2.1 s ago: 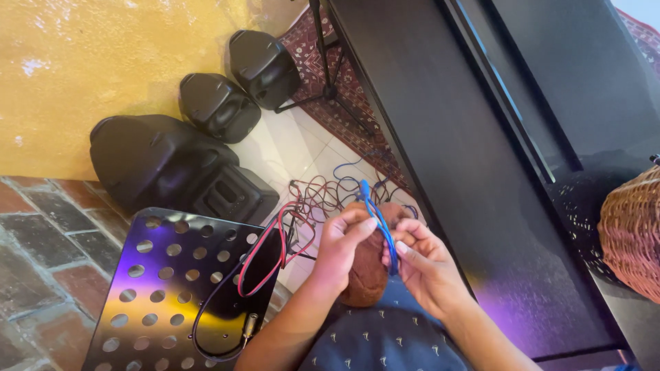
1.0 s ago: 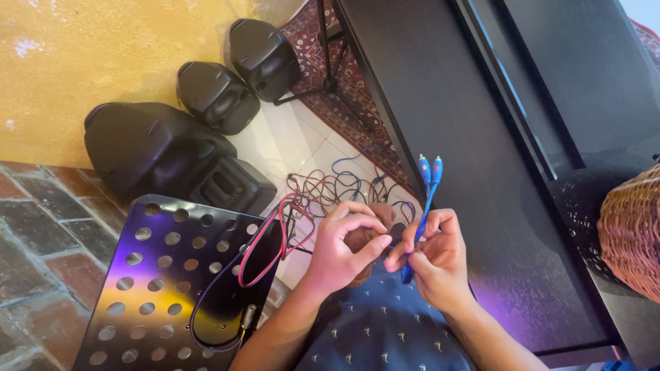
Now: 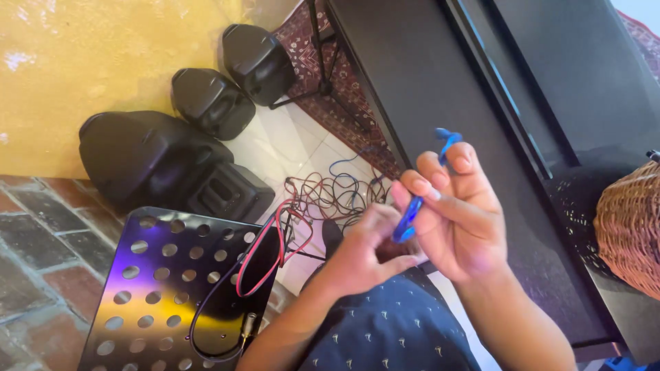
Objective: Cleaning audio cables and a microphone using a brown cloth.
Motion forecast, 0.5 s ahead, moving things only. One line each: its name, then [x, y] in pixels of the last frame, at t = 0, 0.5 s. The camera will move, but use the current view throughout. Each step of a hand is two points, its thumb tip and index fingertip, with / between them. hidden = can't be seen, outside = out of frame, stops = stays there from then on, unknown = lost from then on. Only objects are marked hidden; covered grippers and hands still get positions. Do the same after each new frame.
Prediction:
short blue RCA cable: [415, 206] [322, 214]
brown cloth: [397, 250] [361, 250]
left hand: [416, 263]/[407, 228] [355, 240]/[356, 234]
right hand: [431, 192]/[460, 165] [371, 267]/[369, 202]

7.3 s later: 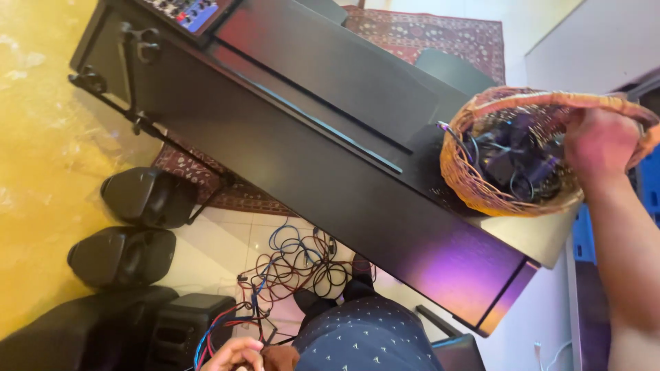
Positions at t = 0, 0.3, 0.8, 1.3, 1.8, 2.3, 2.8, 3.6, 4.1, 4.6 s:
brown cloth: [278, 358] [284, 354] [287, 358] [280, 334] [305, 297] [320, 298] [300, 310] [261, 315] [272, 354] [267, 365]
red and black audio cable: [557, 126] [588, 117] [601, 151] [555, 169] [319, 288] [312, 263] [300, 264] [321, 211] [306, 286] [286, 303]
left hand: outside/[256, 347] [252, 362]/[261, 339] [254, 365]/[266, 341] [261, 343]/[268, 308] [329, 303]/[308, 274] [310, 303]/[311, 297] [297, 301]/[292, 302] [270, 307]/[262, 304] [254, 330]/[262, 345] [245, 338]/[251, 357]
right hand: [573, 120]/[575, 119] [587, 125]/[585, 121] [659, 158]/[639, 140] [558, 169]/[568, 144] [338, 296]/[331, 268] [311, 255]/[316, 249] [321, 261]/[330, 228] [477, 142]/[460, 149] [361, 233]/[351, 222] [312, 293]/[301, 284]

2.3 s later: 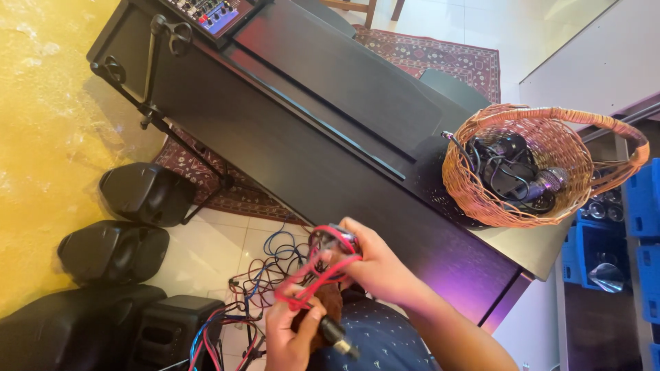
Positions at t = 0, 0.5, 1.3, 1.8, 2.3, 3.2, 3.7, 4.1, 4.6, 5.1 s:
brown cloth: [325, 304] [304, 315] [267, 317] [277, 356] [272, 366] [222, 357] [210, 340] outside outside [289, 352]
red and black audio cable: [322, 268] [308, 269] [337, 216] [314, 290] [296, 305] [268, 294] [316, 249] [295, 238] [293, 233] [286, 281]
left hand: [315, 309]/[316, 303] [302, 306]/[296, 307] [276, 309]/[268, 306] [260, 330]/[266, 347] [252, 337]/[256, 358] [287, 311]/[277, 315] [231, 326]/[219, 339] [295, 363]/[289, 359] [298, 321]/[310, 332] [311, 309]/[309, 304]
right hand: [324, 258]/[328, 253] [331, 266]/[341, 235] [491, 161]/[475, 166] [370, 242]/[361, 231] [323, 296]/[311, 287] [330, 224]/[331, 239] [358, 194]/[366, 214] [357, 183]/[352, 196] [349, 226]/[336, 238] [331, 301]/[341, 324]

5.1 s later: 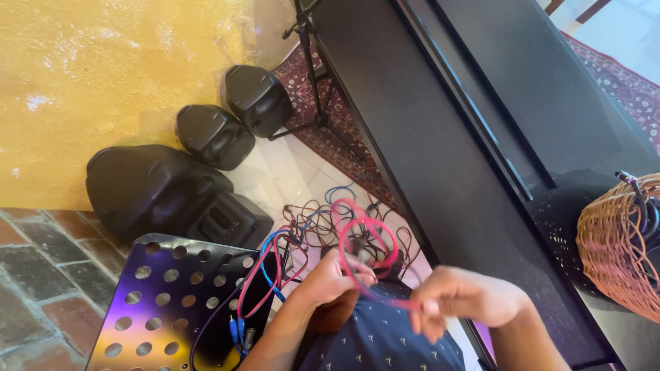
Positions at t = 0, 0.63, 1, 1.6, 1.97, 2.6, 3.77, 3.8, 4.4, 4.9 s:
brown cloth: [335, 307] [324, 276] [337, 315] [332, 311] [346, 305] [334, 270] [328, 238] [327, 240] [354, 267] [327, 260]
red and black audio cable: [368, 247] [423, 202] [470, 226] [359, 236] [349, 227] [368, 225] [366, 225] [365, 225] [361, 216] [352, 224]
left hand: [371, 283]/[370, 277] [316, 240]/[318, 237] [348, 286]/[354, 285] [321, 256]/[325, 271] [340, 249]/[355, 254] [308, 237]/[316, 224] [293, 237]/[324, 212] [293, 238]/[325, 215] [324, 266]/[366, 233] [361, 237]/[371, 225]
right hand: [421, 292]/[416, 317] [458, 233]/[447, 228] [495, 238]/[496, 232] [407, 226]/[412, 224] [371, 272]/[356, 240] [378, 243]/[365, 246] [369, 247]/[362, 240] [367, 248]/[362, 240] [365, 254]/[364, 230] [361, 251]/[363, 237]

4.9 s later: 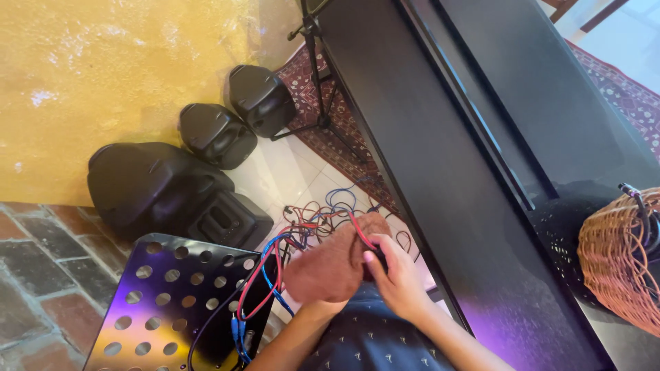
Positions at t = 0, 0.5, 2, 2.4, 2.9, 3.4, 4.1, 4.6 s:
brown cloth: [332, 264] [340, 261] [385, 282] [370, 309] [335, 281] [325, 282] [302, 273] [296, 294]
red and black audio cable: [358, 229] [324, 223] [416, 314] [406, 260] [402, 251] [413, 247] [415, 193] [382, 209]
left hand: [367, 242]/[377, 231] [324, 236]/[337, 225] [359, 264]/[383, 257] [383, 292]/[388, 275] [353, 268]/[359, 253] [331, 260]/[338, 250] [291, 242]/[306, 236] [317, 267]/[325, 250]
right hand: [365, 256]/[368, 242] [369, 274]/[374, 245] [441, 340]/[431, 328] [404, 273]/[422, 240] [406, 255]/[400, 240] [444, 269]/[418, 248] [450, 223]/[442, 224] [424, 219]/[432, 205]

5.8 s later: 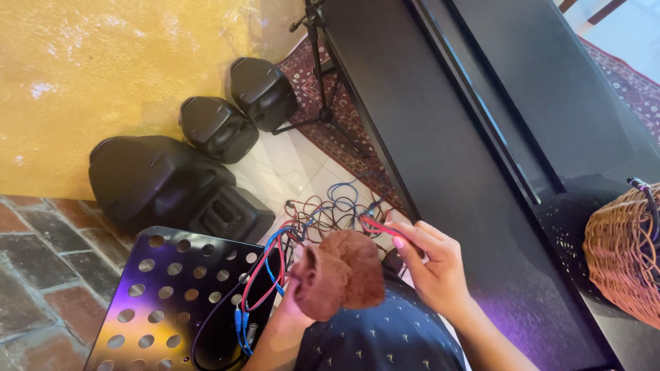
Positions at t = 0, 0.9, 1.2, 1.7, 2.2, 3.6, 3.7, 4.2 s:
brown cloth: [338, 273] [268, 234] [297, 247] [329, 268] [327, 268] [336, 256] [335, 253] [351, 255]
red and black audio cable: [382, 228] [362, 267] [372, 280] [355, 209] [387, 290] [308, 199] [307, 198] [387, 273]
left hand: [309, 263]/[327, 253] [270, 215]/[292, 212] [302, 233]/[326, 235] [324, 250]/[345, 250] [312, 251]/[333, 241] [319, 237]/[342, 224] [306, 239]/[338, 222] [337, 231]/[350, 221]
right hand: [396, 241]/[392, 226] [414, 301]/[411, 307] [401, 305]/[398, 289] [374, 308]/[379, 301] [403, 300]/[426, 304] [356, 294]/[350, 234] [359, 285]/[357, 252] [389, 278]/[403, 285]

